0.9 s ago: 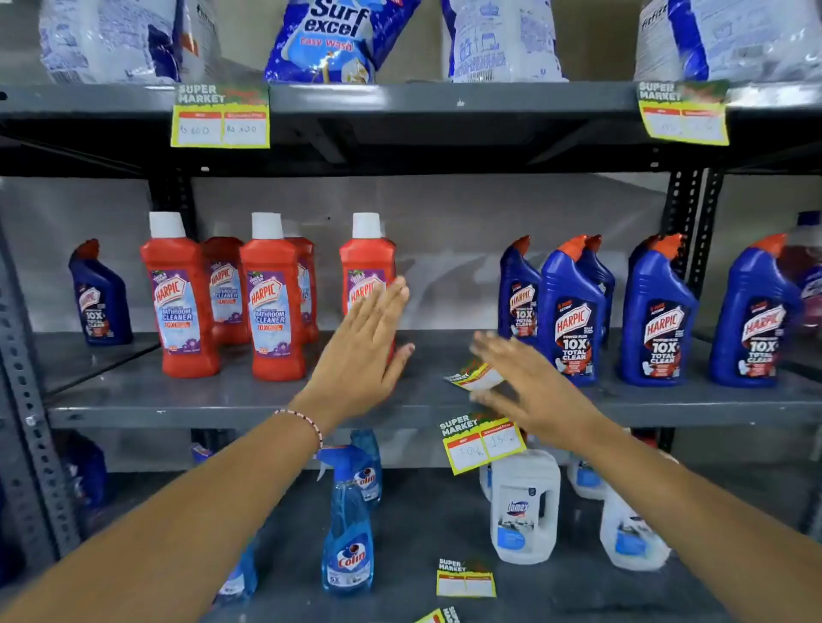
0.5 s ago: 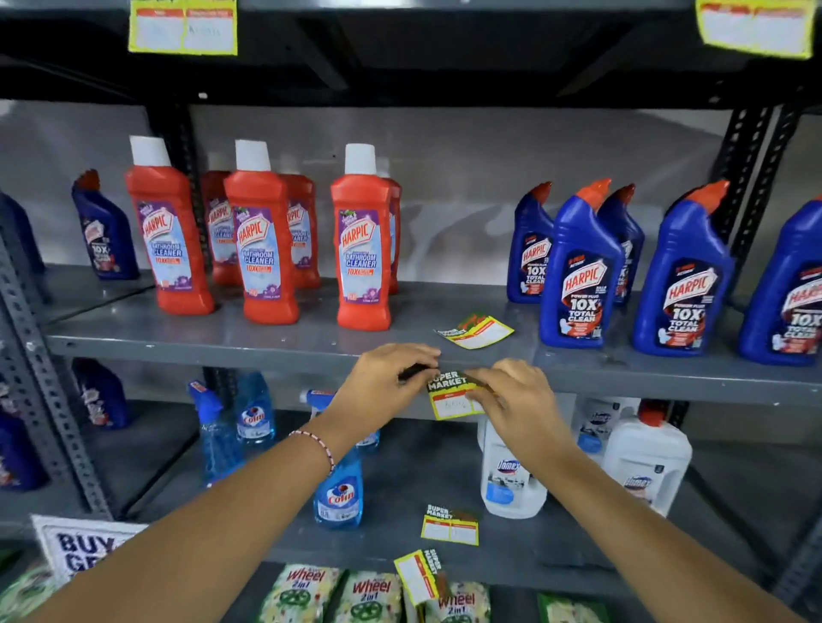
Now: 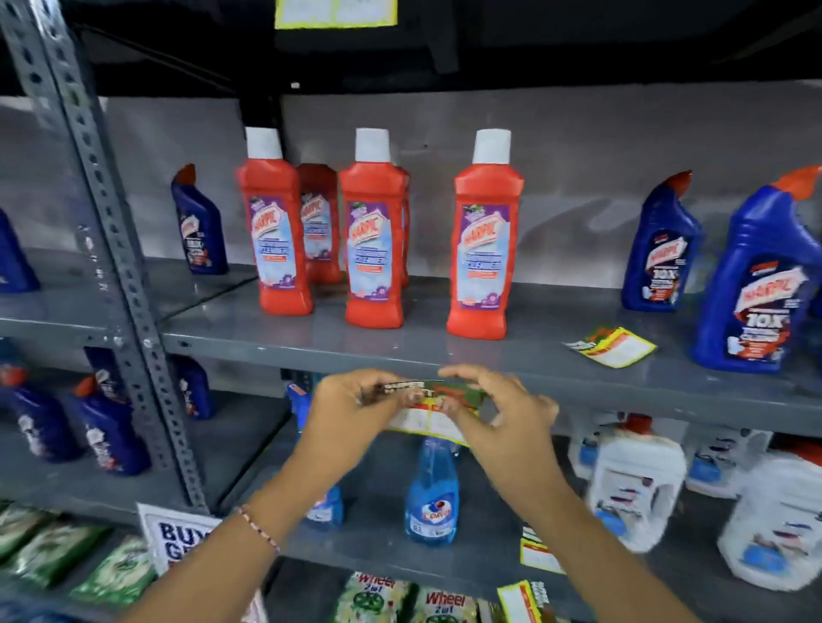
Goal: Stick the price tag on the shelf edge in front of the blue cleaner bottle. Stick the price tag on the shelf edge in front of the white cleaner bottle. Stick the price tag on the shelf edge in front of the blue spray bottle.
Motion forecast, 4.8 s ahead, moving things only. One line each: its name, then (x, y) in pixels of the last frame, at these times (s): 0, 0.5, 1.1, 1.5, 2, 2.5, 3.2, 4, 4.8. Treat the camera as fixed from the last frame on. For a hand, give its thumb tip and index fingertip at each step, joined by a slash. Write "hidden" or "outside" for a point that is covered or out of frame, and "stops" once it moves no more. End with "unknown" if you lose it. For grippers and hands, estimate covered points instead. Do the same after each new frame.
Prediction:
yellow and green price tag: (434, 411) (331, 383) (343, 384) stops
yellow and green price tag: (613, 346) (613, 346) (599, 342) (600, 350) outside outside outside stops
yellow and green price tag: (523, 601) (523, 601) (523, 601) (523, 601) (523, 601) (523, 601) (531, 616) (359, 595) (341, 580)
left hand: (415, 398)/(419, 391) (319, 361)/(311, 362) (328, 336)/(326, 335) (542, 337)/(536, 317) outside outside (545, 606)/(549, 605) (344, 571)/(338, 577) (379, 578)/(378, 581)
right hand: (440, 399)/(441, 375) (342, 359)/(348, 359) (564, 328)/(583, 314) (590, 332)/(605, 335) outside outside (628, 616)/(618, 589) (371, 577)/(372, 574) (543, 552)/(548, 525)

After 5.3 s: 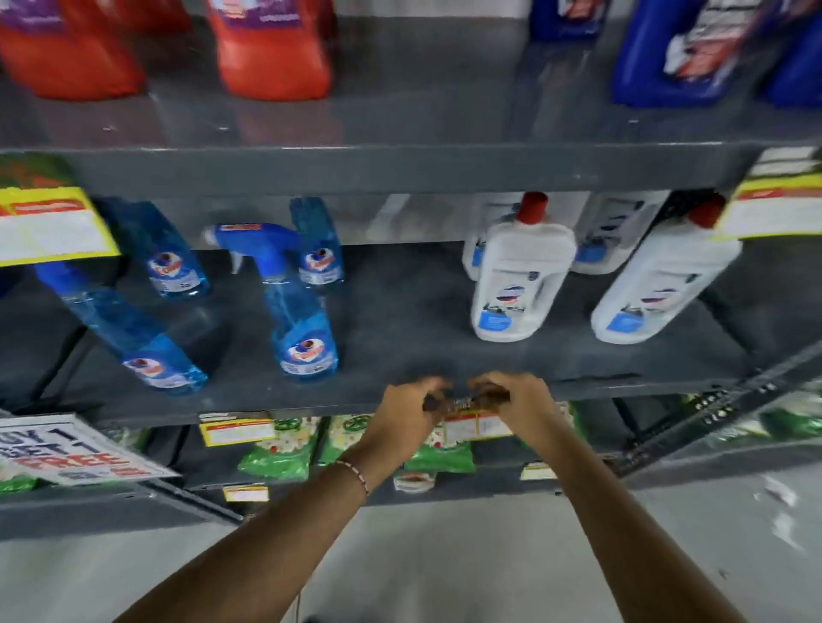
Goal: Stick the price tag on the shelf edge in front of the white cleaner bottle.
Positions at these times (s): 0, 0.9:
yellow and green price tag: (473, 419) (585, 406)
left hand: (446, 408)/(451, 387) (562, 393)/(556, 388)
right hand: (494, 407)/(473, 391) (626, 396)/(638, 397)

